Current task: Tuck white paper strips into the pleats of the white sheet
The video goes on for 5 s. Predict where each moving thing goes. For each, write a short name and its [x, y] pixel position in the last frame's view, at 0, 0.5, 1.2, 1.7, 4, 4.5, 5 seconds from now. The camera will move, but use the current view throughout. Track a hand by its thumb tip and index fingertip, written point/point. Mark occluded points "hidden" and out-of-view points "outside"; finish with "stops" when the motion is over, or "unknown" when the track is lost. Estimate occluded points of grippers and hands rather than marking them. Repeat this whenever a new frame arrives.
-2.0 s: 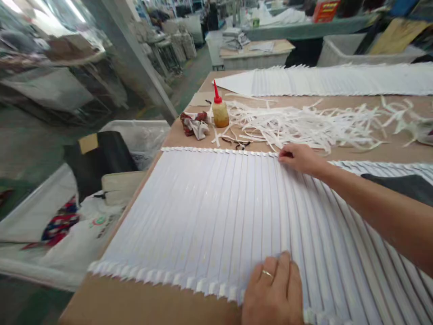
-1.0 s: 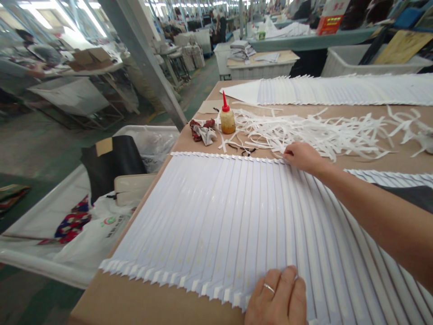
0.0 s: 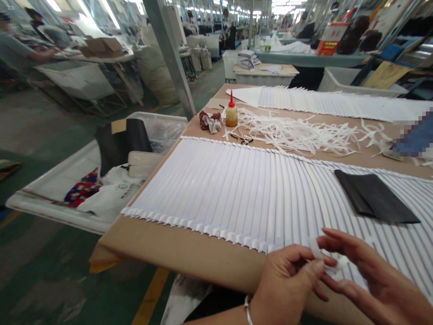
white paper strip: [317, 250] [283, 268] [268, 222] [268, 221] [269, 202] [268, 202] hidden
left hand: [331, 268]/[331, 275] [273, 281]/[270, 286] [251, 261]/[260, 250] [257, 253]/[262, 238] unknown
right hand: [323, 279]/[315, 238] [280, 273]/[282, 281] [268, 221]/[269, 223] [269, 211]/[271, 214] [269, 153]/[268, 154] [274, 144]/[275, 145] [305, 143]/[306, 148]

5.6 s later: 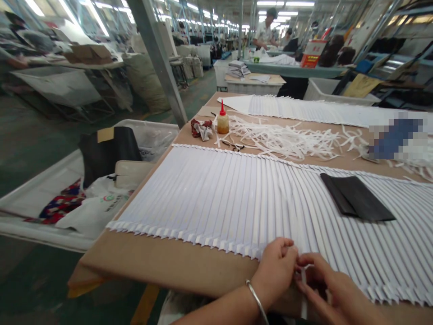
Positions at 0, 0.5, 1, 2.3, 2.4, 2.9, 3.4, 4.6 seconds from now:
white paper strip: [302, 274] [304, 242] [331, 194] [276, 260] [276, 257] [263, 264] [254, 231] [252, 207]
white paper strip: [303, 278] [298, 264] [317, 229] stops
left hand: [297, 250]/[298, 247] [297, 254]/[298, 258] [297, 237]/[305, 232] [260, 292]/[259, 289] [259, 295]/[260, 287] [258, 272]/[260, 282] [236, 268]/[243, 266] [242, 258]/[248, 242]
right hand: [302, 293]/[293, 272] [302, 225]/[307, 220] [343, 195]/[335, 185] [284, 245]/[265, 234] [286, 240]/[266, 234] [264, 266]/[263, 269] [256, 231]/[257, 234] [255, 197]/[257, 198]

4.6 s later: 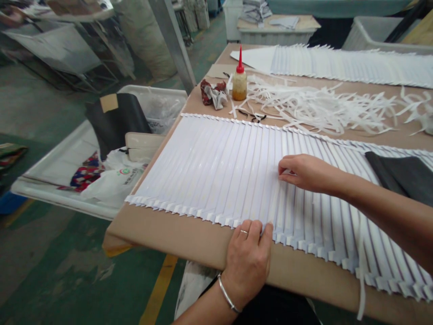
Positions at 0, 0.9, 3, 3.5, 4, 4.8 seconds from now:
white paper strip: [277, 188] [276, 178] [275, 181] hidden hidden hidden
white paper strip: [361, 237] [361, 237] [361, 237] [368, 232] [372, 231] [267, 210]
right hand: [282, 177]/[283, 178] [277, 155]/[279, 154] [308, 142]/[308, 145] [391, 303]/[372, 302] [346, 302]/[344, 311] [270, 211]/[272, 214]

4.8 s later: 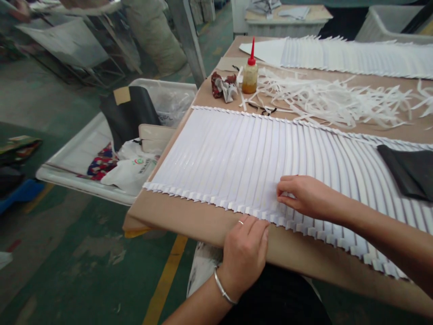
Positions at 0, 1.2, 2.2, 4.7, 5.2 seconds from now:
white paper strip: [278, 197] [277, 172] [276, 169] hidden hidden
white paper strip: hidden hidden hidden [280, 97] [296, 134]
left hand: [265, 231]/[270, 229] [268, 219]/[274, 207] [266, 217]/[272, 206] unknown
right hand: [281, 198]/[283, 201] [281, 160]/[283, 162] [283, 150]/[284, 152] [280, 99]/[282, 104] unknown

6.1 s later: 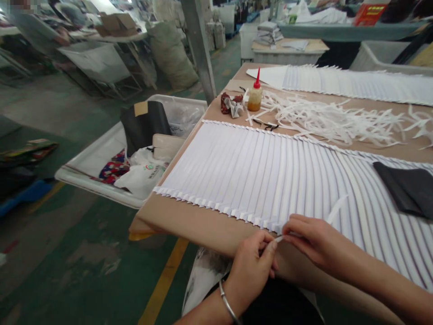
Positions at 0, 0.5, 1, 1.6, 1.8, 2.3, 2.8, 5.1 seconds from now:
white paper strip: [318, 224] [276, 201] [269, 200] [271, 182] [270, 180] [271, 176] [270, 176] hidden
left hand: [277, 242]/[277, 251] [253, 237]/[259, 236] [260, 226]/[265, 214] [260, 226]/[265, 215] [260, 226]/[265, 214] [259, 224]/[265, 213] [255, 219]/[263, 213] unknown
right hand: [287, 238]/[285, 243] [272, 206]/[275, 210] [269, 202]/[274, 204] [276, 173]/[277, 174] [273, 173]/[276, 174] [278, 154]/[278, 155] [278, 143]/[279, 144] [279, 119]/[279, 123]

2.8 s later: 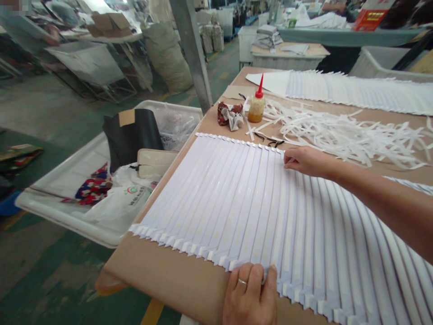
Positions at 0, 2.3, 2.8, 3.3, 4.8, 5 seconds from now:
white paper strip: hidden [285, 139] [406, 190] outside [271, 241] [271, 239]
right hand: [288, 166]/[288, 166] [287, 135]/[286, 138] [394, 194]/[382, 195] [375, 320]/outside [272, 241]/[278, 244] [274, 240]/[278, 241]

